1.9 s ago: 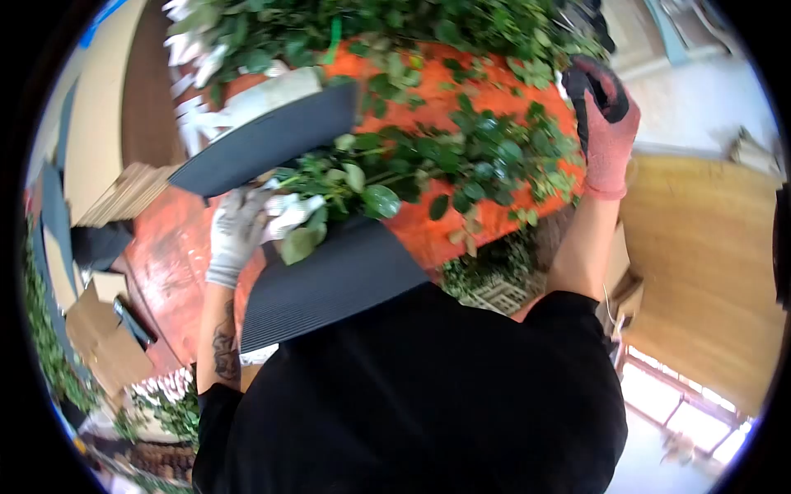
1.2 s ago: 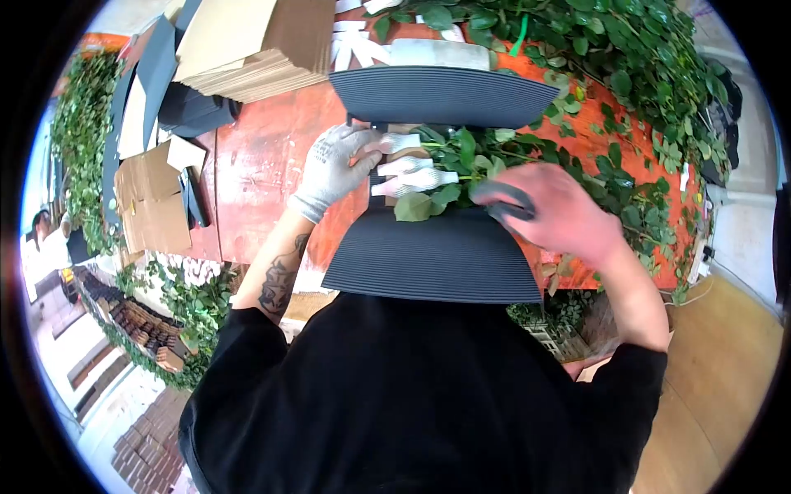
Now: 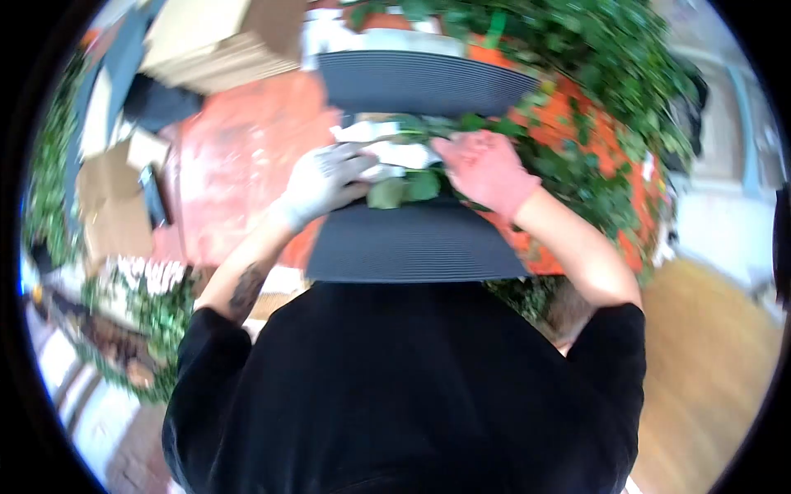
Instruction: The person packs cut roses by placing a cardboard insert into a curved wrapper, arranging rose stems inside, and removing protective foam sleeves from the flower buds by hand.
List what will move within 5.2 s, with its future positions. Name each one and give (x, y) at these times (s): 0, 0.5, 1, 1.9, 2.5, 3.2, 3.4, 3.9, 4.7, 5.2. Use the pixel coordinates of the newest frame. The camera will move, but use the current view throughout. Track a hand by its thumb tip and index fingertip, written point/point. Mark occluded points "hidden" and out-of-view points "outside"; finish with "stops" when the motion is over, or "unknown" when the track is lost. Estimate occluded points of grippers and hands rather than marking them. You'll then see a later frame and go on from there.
white foam bud sleeve: (383, 172) (371, 184) (367, 189) (254, 185) stops
white foam bud sleeve: (405, 154) (372, 162) (357, 169) (357, 169) (357, 169) (359, 171) (310, 172) (280, 176) stops
white foam bud sleeve: (373, 145) (373, 145) (373, 145) (373, 145) (373, 145) (373, 145) (373, 145) (373, 145) (352, 151) (294, 96)
leafy pink rose stem: (519, 167) (487, 159) (492, 167) stops
left hand: (364, 185)/(373, 162) (355, 192)/(360, 176) (357, 194)/(357, 183) (370, 202)/(373, 193) (367, 206)/(373, 200) (328, 179)/(329, 170) (286, 168)/(289, 153) (370, 193)/(381, 178) (317, 152)/(321, 143) (376, 183)/(378, 161)
right hand: (448, 167)/(443, 165) (411, 171)/(413, 153) (410, 192)/(402, 177) (415, 185)/(402, 166) (405, 181)/(393, 160) (410, 178)/(394, 155) (411, 176)/(394, 157) (406, 162)/(396, 140) (413, 156)/(399, 142) (402, 135)/(387, 120)

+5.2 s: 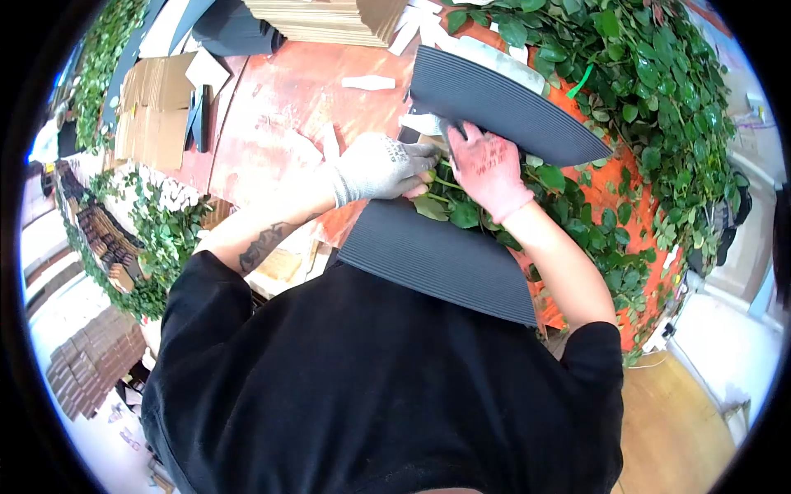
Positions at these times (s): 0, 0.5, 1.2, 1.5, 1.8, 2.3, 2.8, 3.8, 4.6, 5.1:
white foam bud sleeve: (421, 123) (421, 123) (440, 137) (416, 129) (328, 120) stops
white foam bud sleeve: hidden hidden hidden hidden hidden hidden hidden (549, 128) (444, 136) (438, 123)
leafy pink rose stem: hidden hidden hidden hidden hidden (664, 76) (613, 36) (664, 200) (562, 205) (552, 178)
left hand: (421, 187)/(430, 165) (422, 188)/(433, 163) (420, 131)/(422, 128) (382, 116)/(384, 111) (389, 147)/(406, 121) (428, 187)/(453, 147) (438, 175)/(454, 142) (430, 179)/(441, 145) (430, 185)/(443, 153) (418, 199)/(433, 162)
right hand: (462, 149)/(453, 130) (472, 163)/(466, 138) (471, 159)/(465, 140) (468, 158)/(460, 140) (464, 159)/(457, 143) (535, 241)/(543, 187) (598, 21)/(602, 12) (690, 253)/(700, 240) (491, 169)/(484, 153) (476, 150)/(469, 131)

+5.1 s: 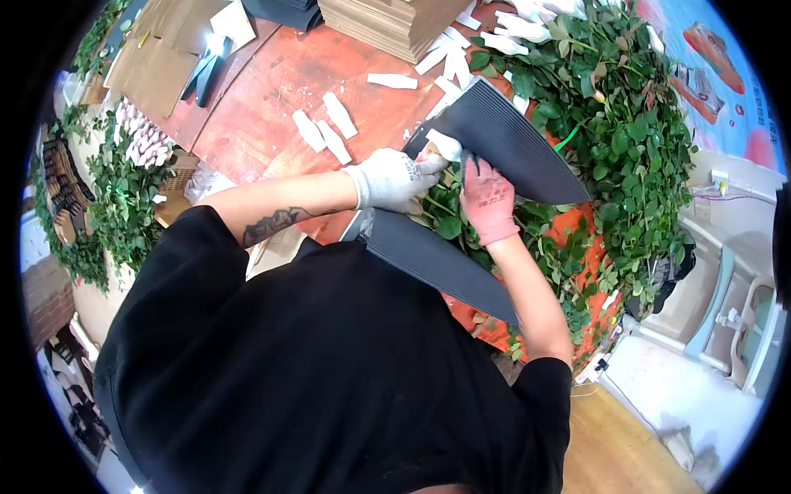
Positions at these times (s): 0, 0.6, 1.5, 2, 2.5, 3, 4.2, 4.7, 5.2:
white foam bud sleeve: (444, 144) (446, 149) (374, 99) stops
left hand: (414, 208)/(433, 178) (436, 148)/(449, 144) (369, 87)/(377, 83) (437, 158)/(419, 144) (421, 150)/(443, 150) (407, 156)/(442, 170) (428, 200)/(443, 179) (415, 189)/(434, 172) outside
right hand: (472, 176)/(471, 159) (463, 168)/(464, 153) (463, 170)/(462, 155) (464, 172)/(459, 155) (452, 190)/(460, 174) (446, 195)/(456, 187) (469, 174)/(465, 157) (465, 184)/(467, 160) (497, 200)/(503, 171)

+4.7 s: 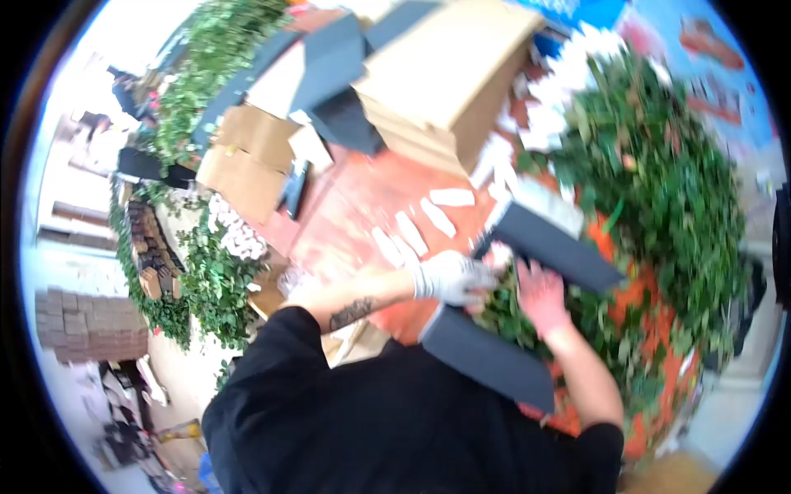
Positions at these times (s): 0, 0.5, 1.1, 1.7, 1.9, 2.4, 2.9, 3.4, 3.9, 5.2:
black corrugated sheet: (331, 62) (316, 40) (552, 264) (587, 260) (593, 257) (543, 268) (530, 274) (534, 276) (526, 288) (528, 291)
small brown cardboard insert: (310, 147) (310, 147) (310, 147) (310, 147) (310, 147) (310, 147) (310, 147) (307, 143) (343, 165) (505, 294)
left hand: (475, 294)/(490, 278) (300, 76)/(298, 76) (482, 272)/(488, 235) (473, 289)/(500, 270) (505, 270)/(531, 243) (472, 267)/(473, 276) (463, 283)/(456, 286) (331, 140)/(297, 139) (345, 182)/(354, 147) (470, 280)/(457, 281)
right hand: (522, 283)/(520, 262) (535, 298)/(537, 272) (593, 318)/(600, 292) (640, 309)/(638, 287) (644, 317)/(651, 287) (560, 317)/(567, 302) (501, 319)/(494, 293) (500, 319)/(495, 291) (490, 313)/(494, 278) (519, 298)/(516, 285)

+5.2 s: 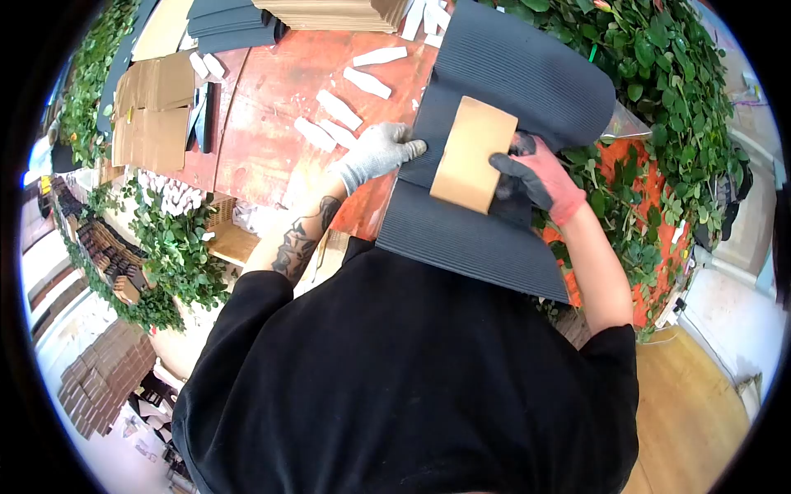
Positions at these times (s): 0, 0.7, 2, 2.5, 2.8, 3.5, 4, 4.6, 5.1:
small brown cardboard insert: (473, 154) (461, 144) (455, 147) (453, 153) (452, 143) (461, 147) stops
left hand: (425, 146)/(409, 151) (422, 149)/(402, 155) (437, 171)/(463, 147) (417, 123)/(440, 119) (392, 131)/(409, 132) (434, 154)/(435, 133) (468, 167)/(474, 150) outside unknown
right hand: (493, 157)/(485, 142) (478, 139)/(484, 145) (479, 105)/(472, 70) (468, 155)/(465, 102) (465, 189)/(465, 144) (466, 194)/(465, 142) (599, 11)/outside (645, 43)/(655, 25) outside

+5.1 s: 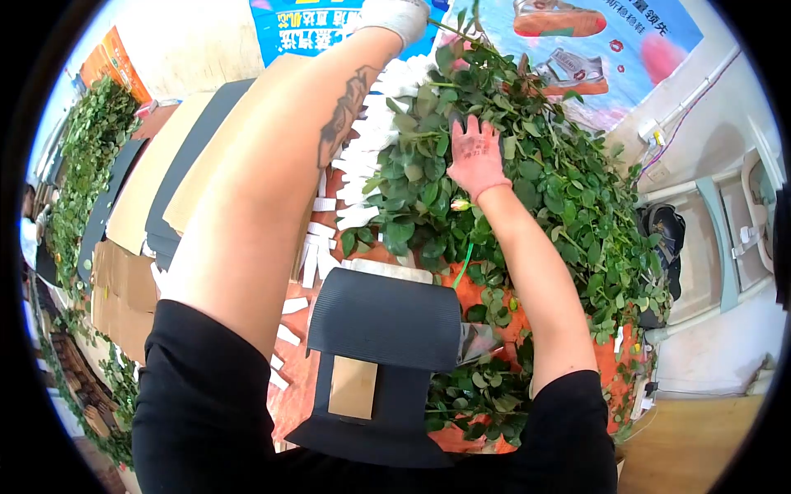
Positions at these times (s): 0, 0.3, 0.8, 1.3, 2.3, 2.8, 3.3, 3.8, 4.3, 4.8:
rose stem with reddish leaves: (470, 40) (453, 60) hidden hidden hidden hidden hidden hidden hidden hidden
bunch of sleeved roses: (476, 154) (476, 154) (476, 154) (446, 148) (499, 99) (660, 120) hidden (747, 285) (745, 368) hidden
left hand: (411, 23)/(407, 22) (422, 129)/(443, 82) (395, 70)/(411, 53) (396, 81)/(401, 60) (398, 246)/(416, 200) (623, 137)/(598, 78) (647, 204)/(648, 157) (646, 275)/(676, 194) (400, 235)/(424, 176) (248, 304)/(269, 254)
right hand: (461, 153)/(459, 120) (483, 147)/(480, 118) (448, 191)/(459, 149) (455, 171)/(448, 147) (566, 143)/(580, 103) (614, 164)/(632, 130) (633, 227)/(702, 154) (639, 197)/(682, 173) unknown

